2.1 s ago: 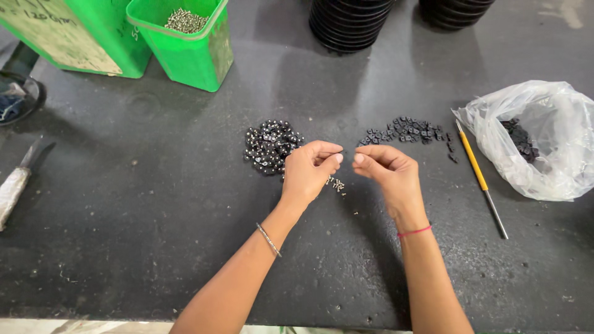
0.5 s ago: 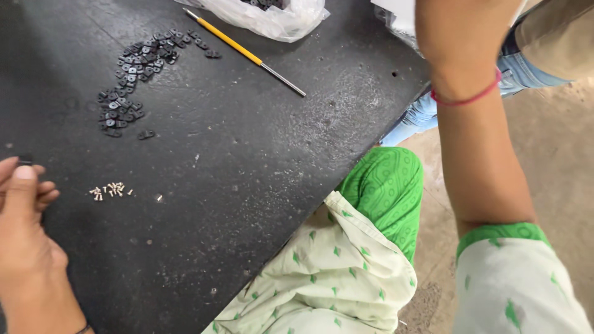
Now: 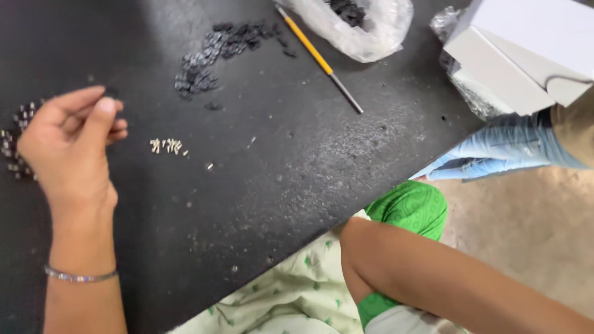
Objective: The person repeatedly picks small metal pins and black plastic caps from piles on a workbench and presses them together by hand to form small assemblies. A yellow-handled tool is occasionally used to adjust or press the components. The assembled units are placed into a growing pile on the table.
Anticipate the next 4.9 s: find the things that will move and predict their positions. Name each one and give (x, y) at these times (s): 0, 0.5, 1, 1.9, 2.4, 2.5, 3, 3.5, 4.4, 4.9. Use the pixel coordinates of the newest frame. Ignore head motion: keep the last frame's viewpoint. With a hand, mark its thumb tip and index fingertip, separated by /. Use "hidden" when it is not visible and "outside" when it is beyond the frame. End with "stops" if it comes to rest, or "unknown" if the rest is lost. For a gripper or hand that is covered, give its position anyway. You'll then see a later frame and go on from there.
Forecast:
small black plastic cap: (111, 94) (155, 95) (178, 97) (183, 106) (145, 88) (137, 89) (172, 97) (186, 103) (184, 101) (172, 116)
small metal pin: hidden hidden hidden hidden (188, 144) (187, 146) (187, 107) (190, 100) (187, 98) hidden
left hand: (107, 108)/(98, 98) (154, 105)/(150, 93) (174, 106)/(173, 100) (178, 112)/(177, 106) (139, 94)/(141, 89) (128, 94)/(131, 90) (172, 107)/(171, 99) (186, 113)/(184, 106) (182, 109)/(177, 104) (172, 125)/(166, 125)

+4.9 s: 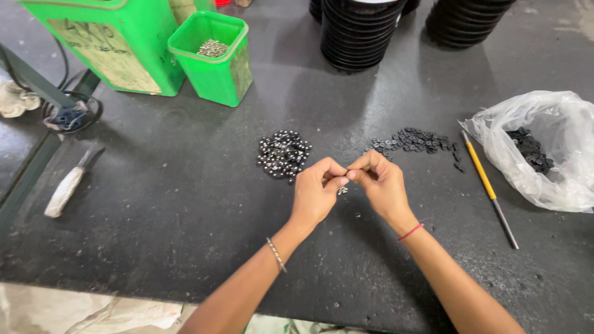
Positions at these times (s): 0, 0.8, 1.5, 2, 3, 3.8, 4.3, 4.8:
yellow-handled metal tool: (488, 188) (488, 188) (476, 170) (395, 170) (402, 174) (388, 181) stops
small black plastic cap: (347, 173) (351, 182) (335, 164) (321, 154) (323, 159) (321, 165) stops
left hand: (345, 179)/(342, 177) (346, 185)/(343, 181) (332, 169)/(333, 159) (318, 157)/(324, 151) (319, 162)/(324, 156) (322, 170)/(323, 161) stops
right hand: (348, 173)/(352, 172) (350, 182)/(352, 180) (475, 165)/(478, 163) (370, 171)/(368, 158) (371, 172)/(367, 164) (365, 178)/(364, 173) stops

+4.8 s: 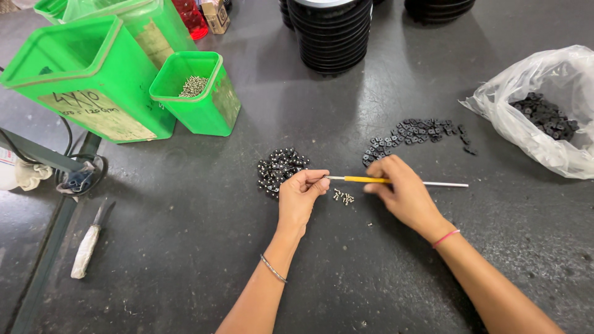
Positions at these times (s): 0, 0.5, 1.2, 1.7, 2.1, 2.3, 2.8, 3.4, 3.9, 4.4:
yellow-handled metal tool: (397, 182) (396, 182) (467, 155) (527, 179) stops
small black plastic cap: (326, 177) (326, 178) (289, 165) hidden hidden hidden hidden hidden hidden hidden
small black plastic cap: hidden hidden (389, 178) (389, 178) (390, 176) (377, 181) (320, 163) (347, 181) (350, 179) (352, 180)
left hand: (328, 182)/(328, 172) (328, 183)/(328, 173) (291, 168)/(289, 156) (313, 175)/(294, 150) (319, 166)/(300, 143) (345, 181)/(340, 166) (318, 165)/(316, 161) (345, 185)/(345, 179) stops
right hand: (368, 186)/(372, 175) (375, 183)/(373, 177) (439, 149)/(440, 140) (450, 154)/(454, 142) (390, 178)/(392, 171) (381, 183)/(380, 174) (347, 205)/(327, 193) (368, 182)/(365, 177) (360, 183)/(358, 178) (358, 183)/(357, 179)

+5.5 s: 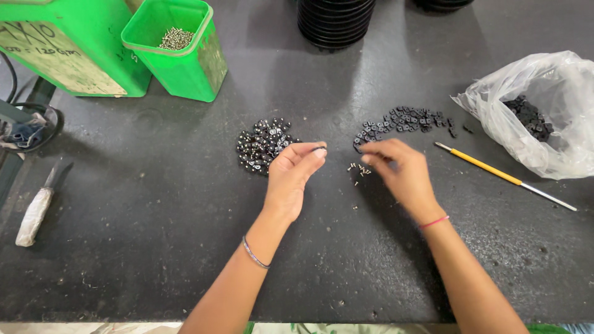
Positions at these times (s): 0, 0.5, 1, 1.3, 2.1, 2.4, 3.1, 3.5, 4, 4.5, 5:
yellow-handled metal tool: (504, 176) (504, 176) (504, 176) (504, 176) (504, 176) (504, 176) (504, 176) (485, 162) (416, 161) (418, 163) (406, 167)
small black plastic cap: (322, 148) (319, 149) (324, 158) (327, 159) (345, 165) (346, 172) (338, 163) (320, 152) stops
left hand: (318, 154)/(318, 146) (319, 155)/(324, 145) (325, 162)/(328, 155) (329, 163)/(331, 156) (342, 171)/(339, 168) (345, 176)/(341, 172) (340, 166)/(339, 156) (319, 155)/(324, 147) (313, 155)/(318, 149) (317, 158)/(320, 151) (319, 160)/(321, 152)
right hand: (365, 158)/(363, 146) (351, 169)/(348, 162) (354, 162)/(351, 156) (349, 166)/(347, 160) (351, 166)/(352, 159) (352, 171)/(351, 168) (360, 170)/(355, 165) (447, 144)/(453, 140) (359, 162)/(359, 150) (363, 162)/(359, 159) (366, 166)/(363, 159)

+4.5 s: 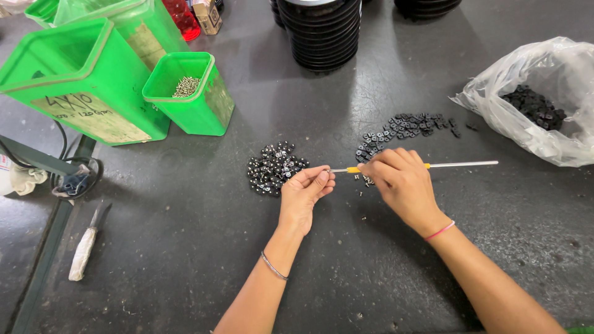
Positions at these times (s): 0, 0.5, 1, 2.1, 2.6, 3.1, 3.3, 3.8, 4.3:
yellow-handled metal tool: (413, 167) (405, 172) (413, 165) (465, 151) stops
left hand: (325, 174)/(328, 168) (327, 176)/(328, 168) (332, 181)/(331, 173) (318, 176)/(318, 162) (342, 181)/(339, 173) (338, 178)/(339, 173) (340, 180)/(341, 175) (347, 184)/(346, 178) (349, 190)/(350, 183)
right hand: (367, 173)/(363, 170) (371, 176)/(367, 170) (381, 176)/(367, 168) (376, 163)/(378, 154) (356, 180)/(353, 172) (363, 177)/(361, 172) (355, 177)/(357, 170) (356, 180)/(356, 174) (359, 181)/(357, 178)

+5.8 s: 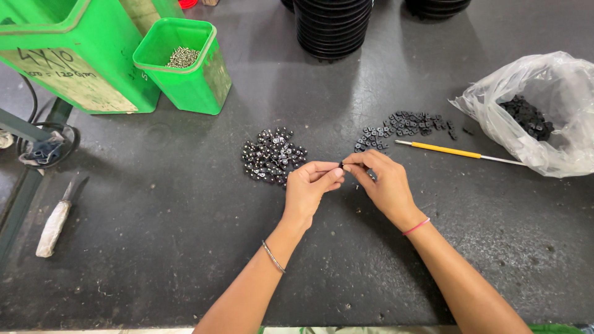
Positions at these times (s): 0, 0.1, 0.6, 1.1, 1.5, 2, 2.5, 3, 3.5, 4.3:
right hand: (348, 168)/(348, 161) (350, 169)/(348, 161) (352, 169)/(351, 164) (353, 172)/(352, 163) (353, 174)/(348, 170) (351, 171)/(346, 160) (351, 171)/(351, 162) (353, 168)/(351, 164) (355, 172)/(351, 162) (367, 162)/(363, 152)

